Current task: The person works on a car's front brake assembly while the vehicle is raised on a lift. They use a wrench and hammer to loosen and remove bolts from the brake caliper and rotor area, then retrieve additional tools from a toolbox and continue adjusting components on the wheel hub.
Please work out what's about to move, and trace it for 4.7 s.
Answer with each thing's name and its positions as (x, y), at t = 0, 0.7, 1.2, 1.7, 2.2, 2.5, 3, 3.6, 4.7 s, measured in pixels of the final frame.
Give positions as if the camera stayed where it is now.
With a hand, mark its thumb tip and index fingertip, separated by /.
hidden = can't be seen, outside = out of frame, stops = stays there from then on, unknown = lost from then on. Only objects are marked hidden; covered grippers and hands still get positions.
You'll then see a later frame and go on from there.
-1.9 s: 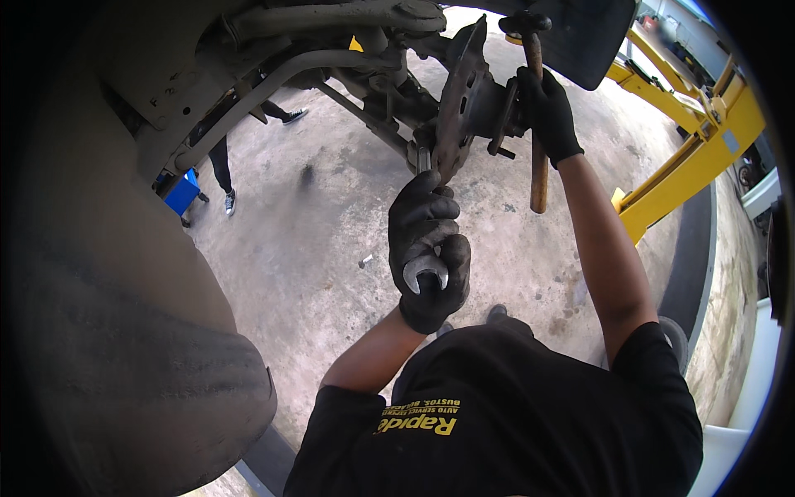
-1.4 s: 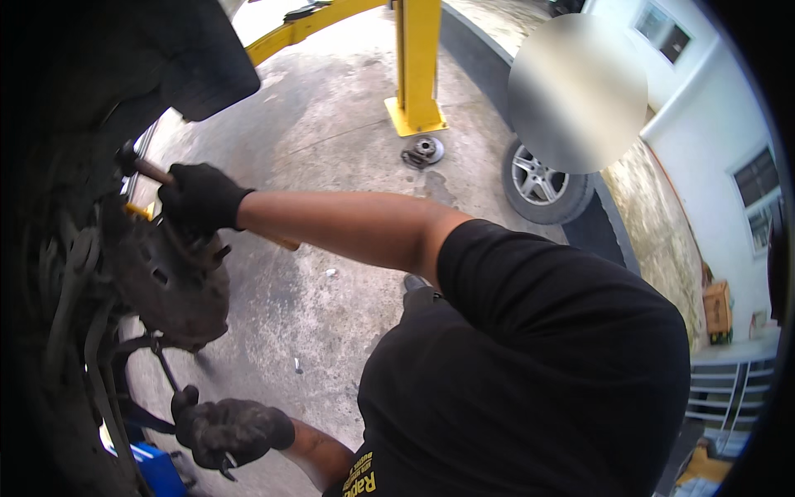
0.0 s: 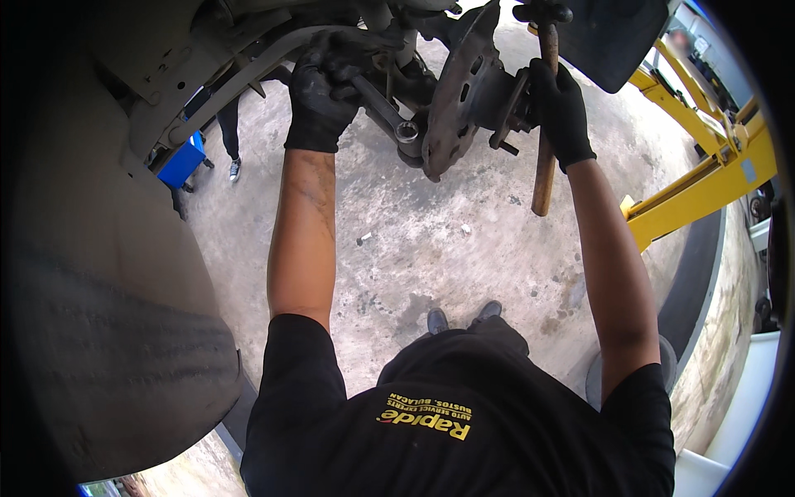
steel combination wrench: (366, 94) (344, 97) (411, 203) (342, 169) (346, 97) (367, 88) (425, 199) (325, 112) (339, 104)
left hand: (322, 36)/(333, 42) (304, 63)/(314, 74) (429, 228)/(432, 213) (314, 238)/(322, 206) (298, 68)/(308, 67) (335, 46)/(336, 54) (489, 239)/(460, 233) (260, 102)/(267, 78) (289, 73)/(296, 69)

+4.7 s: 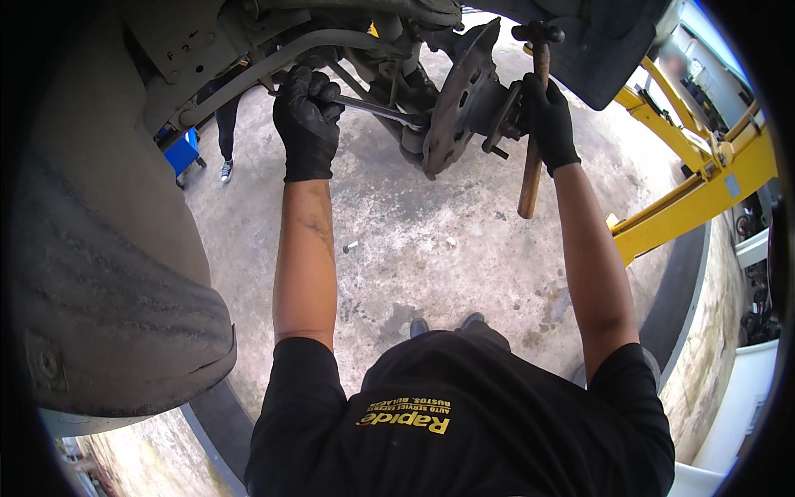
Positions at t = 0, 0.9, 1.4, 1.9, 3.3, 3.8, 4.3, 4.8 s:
steel combination wrench: (348, 102) (395, 166) (339, 102) (363, 91) (419, 181) (408, 164) (359, 145) (375, 170)
left hand: (305, 69)/(312, 65) (400, 216)/(379, 203) (284, 82)/(297, 66) (332, 50)/(337, 50) (447, 220)/(429, 203) (436, 223)/(402, 213) (411, 200)/(370, 206) (393, 118)/(402, 109)

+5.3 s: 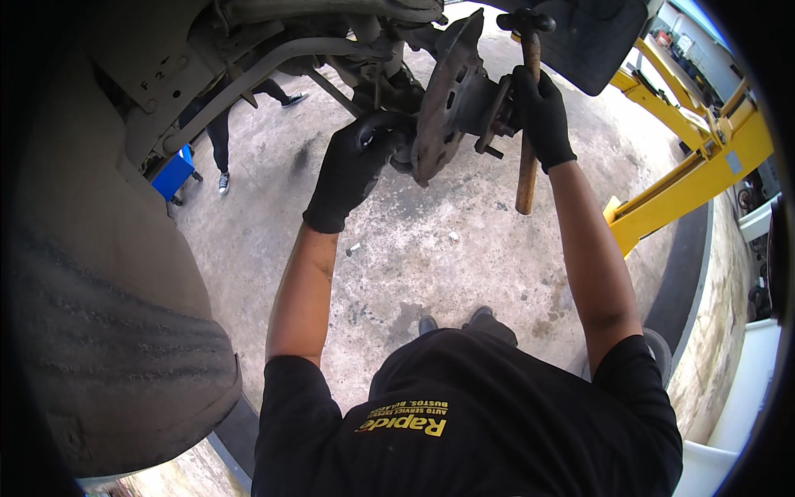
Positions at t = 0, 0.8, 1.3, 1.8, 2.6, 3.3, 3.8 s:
steel combination wrench: (368, 139) (337, 95) (346, 101) (328, 178) (391, 222) (376, 179) (339, 107)
left hand: (399, 134)/(404, 116) (268, 46)/(278, 54) (279, 54)/(291, 58) (265, 214)/(261, 192) (411, 179)/(410, 164) (392, 238)/(380, 188) (282, 84)/(299, 70)

